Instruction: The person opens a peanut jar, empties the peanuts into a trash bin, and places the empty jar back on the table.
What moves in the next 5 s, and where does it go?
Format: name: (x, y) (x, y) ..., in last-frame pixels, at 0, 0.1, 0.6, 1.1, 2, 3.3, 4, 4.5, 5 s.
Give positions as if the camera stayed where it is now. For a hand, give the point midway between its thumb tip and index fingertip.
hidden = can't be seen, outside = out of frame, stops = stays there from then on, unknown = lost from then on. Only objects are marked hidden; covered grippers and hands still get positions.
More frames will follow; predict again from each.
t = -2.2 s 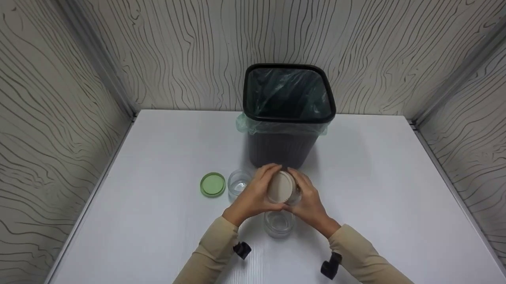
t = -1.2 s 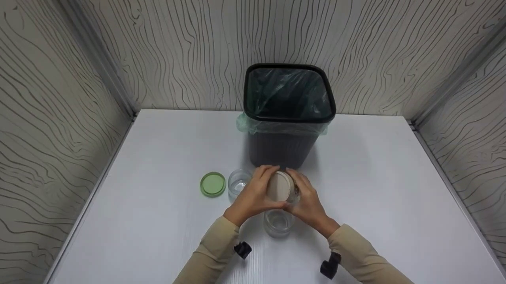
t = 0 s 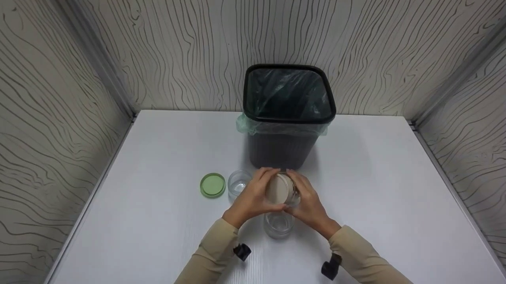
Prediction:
clear peanut jar: (289, 190) (289, 190) (291, 186) (293, 185) (300, 184) stops
beige jar lid with shiny interior: (279, 189) (278, 188) (275, 185) (272, 185) (261, 190) (249, 198) (249, 208) (247, 215) (243, 216)
left hand: (289, 195) (289, 194) (286, 190) (285, 190) (275, 193) (260, 202) (257, 213) (256, 220) (252, 221)
right hand: (289, 196) (289, 195) (295, 190) (298, 190) (307, 190) stops

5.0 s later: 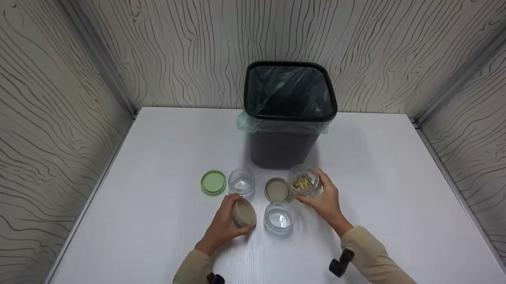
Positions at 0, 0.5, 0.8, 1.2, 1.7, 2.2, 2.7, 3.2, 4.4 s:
clear peanut jar: (304, 181) (305, 182) (305, 182) (306, 182) (307, 182) (309, 183) (313, 182) (318, 181) (322, 179)
left hand: (252, 218) (249, 219) (248, 220) (247, 221) (248, 219) (249, 211) (250, 200) (253, 180) (250, 137)
right hand: (311, 189) (311, 190) (312, 189) (312, 190) (313, 190) (316, 191) (319, 190) (323, 188) (327, 186)

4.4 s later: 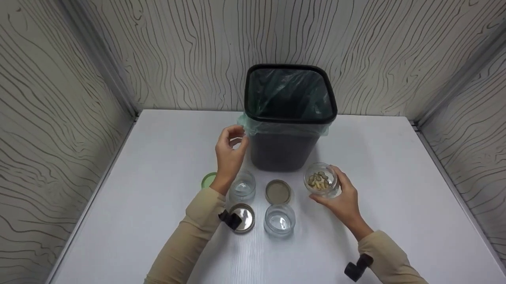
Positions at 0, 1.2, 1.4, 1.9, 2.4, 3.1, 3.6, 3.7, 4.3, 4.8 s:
clear peanut jar: (322, 181) (336, 170) (338, 167) (342, 160) (346, 152) (351, 140) (348, 131) (348, 130) (347, 117) (345, 105)
left hand: (251, 139) (254, 118) stops
right hand: (327, 188) (341, 177) (343, 173) (347, 167) (350, 159) (356, 147) (354, 139) (354, 137) (353, 125) (352, 113)

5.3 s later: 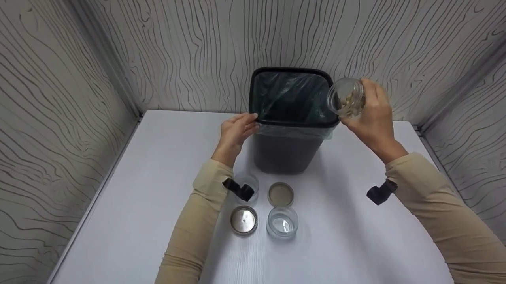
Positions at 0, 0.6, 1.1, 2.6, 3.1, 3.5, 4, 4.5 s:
clear peanut jar: (347, 98) (336, 94) (329, 93) stops
right hand: (356, 104) (349, 93) (342, 89) (335, 93) (336, 92) stops

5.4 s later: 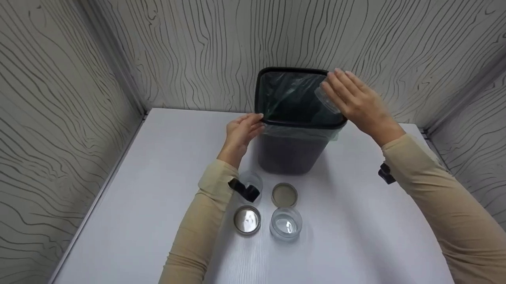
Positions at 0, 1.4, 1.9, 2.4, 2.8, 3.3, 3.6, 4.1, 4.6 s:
clear peanut jar: (330, 95) (331, 99) (333, 101) (342, 100) (347, 103) (351, 109) (351, 116) (355, 121) (355, 125)
right hand: (340, 93) (333, 104) (339, 103) (353, 97) (360, 100) (362, 113) (362, 120) (365, 126) (365, 130)

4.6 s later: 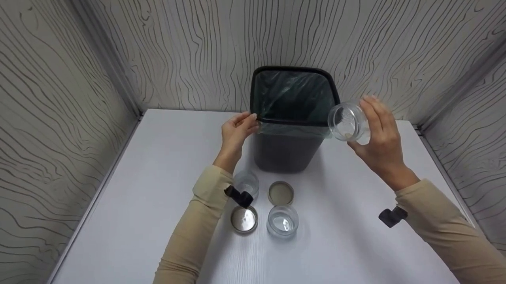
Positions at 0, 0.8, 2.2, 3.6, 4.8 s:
clear peanut jar: (349, 122) (351, 133) (351, 154) (341, 175) (333, 186)
left hand: (259, 122) (260, 152) (247, 184) (245, 189) (244, 191)
right hand: (359, 127) (361, 138) (360, 159) (349, 180) (338, 191)

